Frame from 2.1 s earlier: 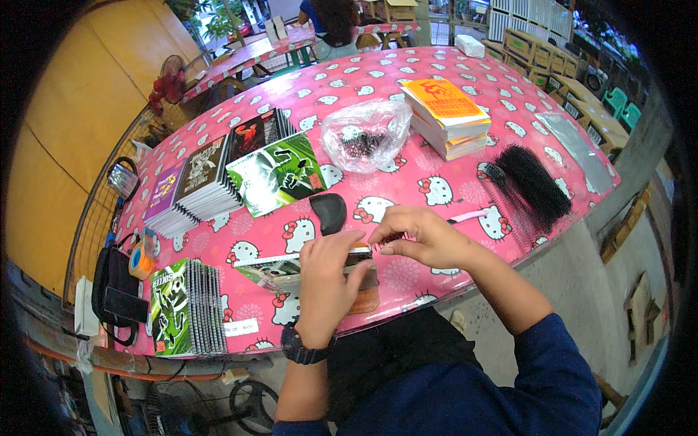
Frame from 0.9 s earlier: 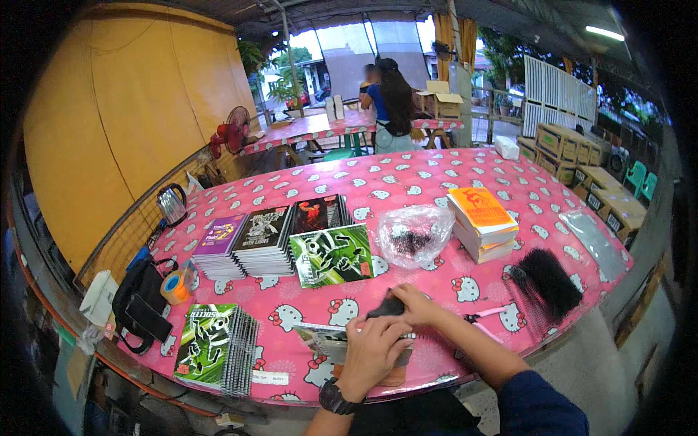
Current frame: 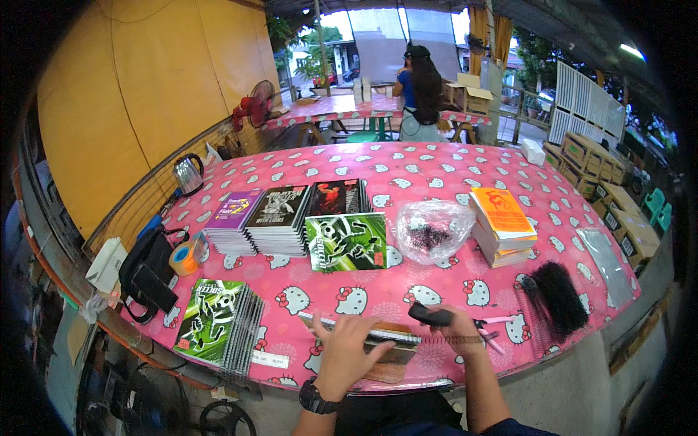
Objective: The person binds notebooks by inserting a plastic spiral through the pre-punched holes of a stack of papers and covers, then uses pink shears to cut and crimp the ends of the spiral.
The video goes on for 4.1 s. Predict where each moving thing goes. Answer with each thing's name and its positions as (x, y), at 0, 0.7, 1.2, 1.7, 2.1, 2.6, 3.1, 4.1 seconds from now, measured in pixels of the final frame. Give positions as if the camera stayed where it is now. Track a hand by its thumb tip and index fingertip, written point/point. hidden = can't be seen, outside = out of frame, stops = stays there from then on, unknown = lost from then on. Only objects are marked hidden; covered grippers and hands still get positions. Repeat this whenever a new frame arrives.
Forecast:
green soccer notebook: (360, 334) (365, 336) (362, 335) (360, 337) (378, 333) (378, 328) (381, 326) (398, 323)
black curved rubber pad: (430, 315) (422, 317) (412, 324) (375, 316) (381, 311) (360, 306) (345, 298) (424, 291)
black plastic spiral: (438, 340) (423, 344) (439, 338) (416, 337) (410, 331) (395, 321) (389, 316) (415, 308)
left hand: (394, 342)/(385, 324) (381, 340)/(371, 321) (375, 339)/(360, 308) (346, 326)/(295, 302) (332, 320)/(319, 302) (328, 318)/(320, 301) (327, 318)/(321, 302) (346, 334)/(345, 329)
right hand: (442, 326)/(427, 318) (426, 323)/(415, 317) (416, 318)/(403, 313) (393, 316)/(379, 310) (394, 308)/(375, 305) (373, 302)/(370, 307) (356, 299)/(351, 299) (345, 338)/(347, 324)

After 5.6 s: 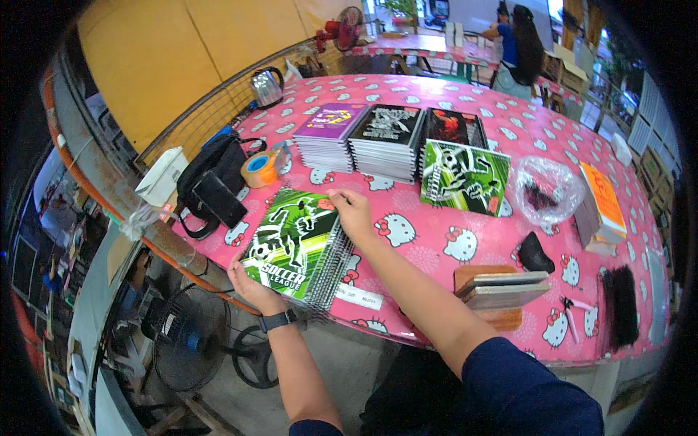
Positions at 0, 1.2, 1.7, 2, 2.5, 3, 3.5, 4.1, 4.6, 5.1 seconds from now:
green soccer notebook: (465, 178) (490, 183) (543, 246) (522, 251) (447, 264) (492, 277) (467, 261) (470, 264) (473, 267) (470, 273)
black plastic spiral: hidden hidden hidden hidden hidden (615, 286) (553, 296) (554, 296) (551, 305) (547, 310)
left hand: (237, 262)/(242, 252) (422, 242)/(382, 209) (520, 252)/(509, 227) (489, 267)/(485, 246) (413, 227)/(407, 206) (482, 262)/(454, 220) (527, 298)/(528, 275) (521, 292)/(526, 284) (522, 292)/(525, 285) (526, 302)/(532, 289)
right hand: (332, 188)/(331, 193) (524, 169)/(527, 162) (566, 271)/(570, 271) (549, 281)/(550, 262) (554, 288)/(554, 279) (616, 273)/(617, 264) (546, 300)/(550, 290) (544, 301)/(544, 285) (544, 303)/(541, 289) (543, 293)/(535, 280)

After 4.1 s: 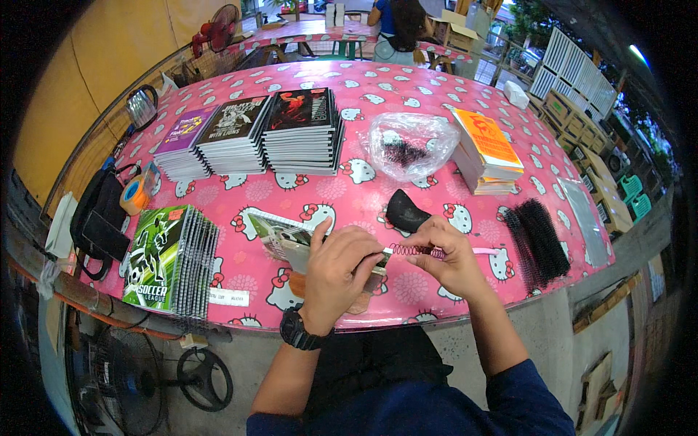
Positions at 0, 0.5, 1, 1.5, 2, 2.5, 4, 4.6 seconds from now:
green soccer notebook: (305, 242) (306, 245) (308, 252) (309, 251) (306, 251) (308, 249) (334, 249) (346, 254)
black curved rubber pad: (406, 213) (406, 213) (406, 213) (419, 196) (389, 218) (388, 218) (363, 230) (382, 214)
black plastic spiral: (423, 252) (422, 262) (425, 267) (423, 261) (425, 267) hidden (407, 259) (389, 251)
left hand: (377, 257)/(378, 248) (377, 257)/(375, 250) (387, 266)/(389, 251) (392, 261)/(389, 249) (393, 263)/(387, 253) (393, 263)/(389, 252) (355, 258)/(326, 209) (307, 241)/(271, 209)
right hand: (412, 260)/(404, 243) (413, 262)/(402, 248) (413, 251)/(402, 239) (413, 228)/(414, 202) (401, 249)/(404, 219) (387, 236)/(396, 210) (395, 224)/(372, 221) (381, 218)/(365, 216)

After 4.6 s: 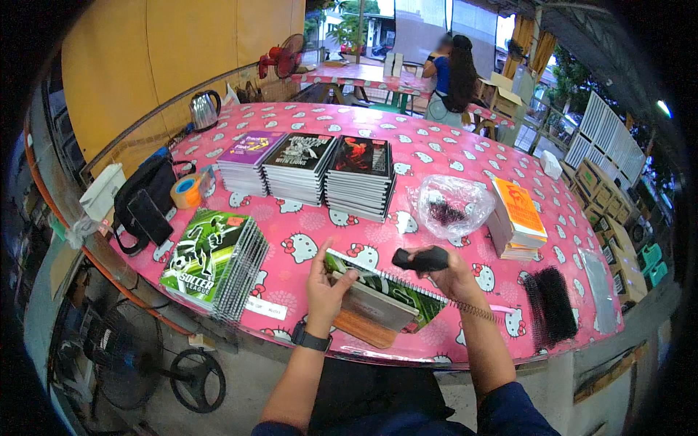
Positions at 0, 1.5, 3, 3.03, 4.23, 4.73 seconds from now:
green soccer notebook: (386, 288) (386, 284) (197, 252) (197, 252) (239, 256) (242, 251)
black curved rubber pad: (421, 259) (380, 243) (435, 238) stops
black plastic spiral: (423, 291) (393, 275) (222, 268) (221, 267) (274, 269) (273, 262)
wooden binding stand: (371, 316) (371, 316) (371, 316) (371, 316) (371, 316) (415, 283)
left hand: (356, 270)/(328, 237) (341, 253)/(339, 237) (164, 266)/(155, 259) (168, 267)/(158, 262) (183, 289)/(196, 273) (187, 293)/(193, 279)
right hand: (422, 262)/(406, 259) (380, 246)/(379, 237) (245, 197)/(249, 194) (248, 202)/(251, 198) (294, 216)/(286, 234) (360, 219)/(362, 216)

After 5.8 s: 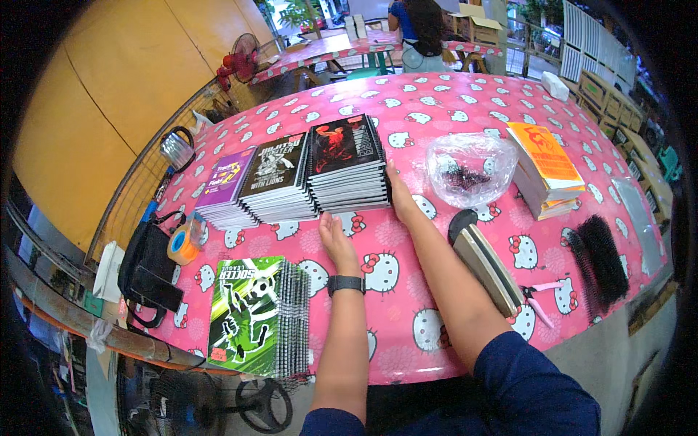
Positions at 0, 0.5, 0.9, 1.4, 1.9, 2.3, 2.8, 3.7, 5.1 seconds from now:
pink shears: (538, 298) (538, 298) (538, 298) (587, 274) (332, 348) (313, 347) (312, 346) (321, 341) (321, 345)
left hand: (335, 217)/(329, 211) (346, 209)/(339, 201) (374, 273)/(370, 258) (320, 414)/(310, 399) (292, 368)/(275, 368) (289, 370)/(278, 369) (290, 369)/(280, 370) (291, 375)/(284, 374) (303, 370)/(287, 382)
right hand: (390, 161)/(378, 167) (386, 171)/(401, 156) (564, 316)/(565, 296) (584, 290)/(577, 267) (348, 368)/(338, 340) (330, 362)/(323, 338) (335, 360)/(328, 339) (337, 354)/(329, 334) (339, 354)/(332, 335)

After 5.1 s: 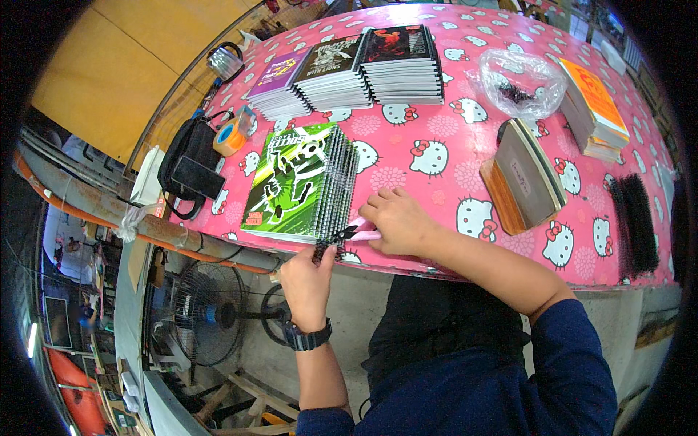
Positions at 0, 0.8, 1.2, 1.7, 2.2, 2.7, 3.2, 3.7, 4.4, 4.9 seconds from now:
pink shears: (356, 231) (352, 233) (352, 234) (365, 214) (372, 196) (378, 177) (391, 199) (364, 228) stops
bunch of black spiral offcuts: (318, 253) (318, 253) (316, 254) (314, 255) (489, 70) (537, 86) hidden hidden hidden hidden
left hand: (335, 245)/(315, 260) (330, 247)/(314, 260) (329, 248)/(313, 260) (325, 255)/(312, 265) (500, 80)/(482, 71) (378, 147)/(368, 132) (343, 248)/(327, 240) (338, 248)/(326, 248) stops
right hand: (374, 238)/(370, 215) (372, 240)/(369, 218) (364, 243)/(369, 222) (372, 227)/(375, 208) (362, 219)/(359, 194) (372, 187)/(374, 176) (398, 218)/(399, 196) (380, 238)/(371, 213) (372, 241)/(376, 222) (374, 237)/(372, 215)

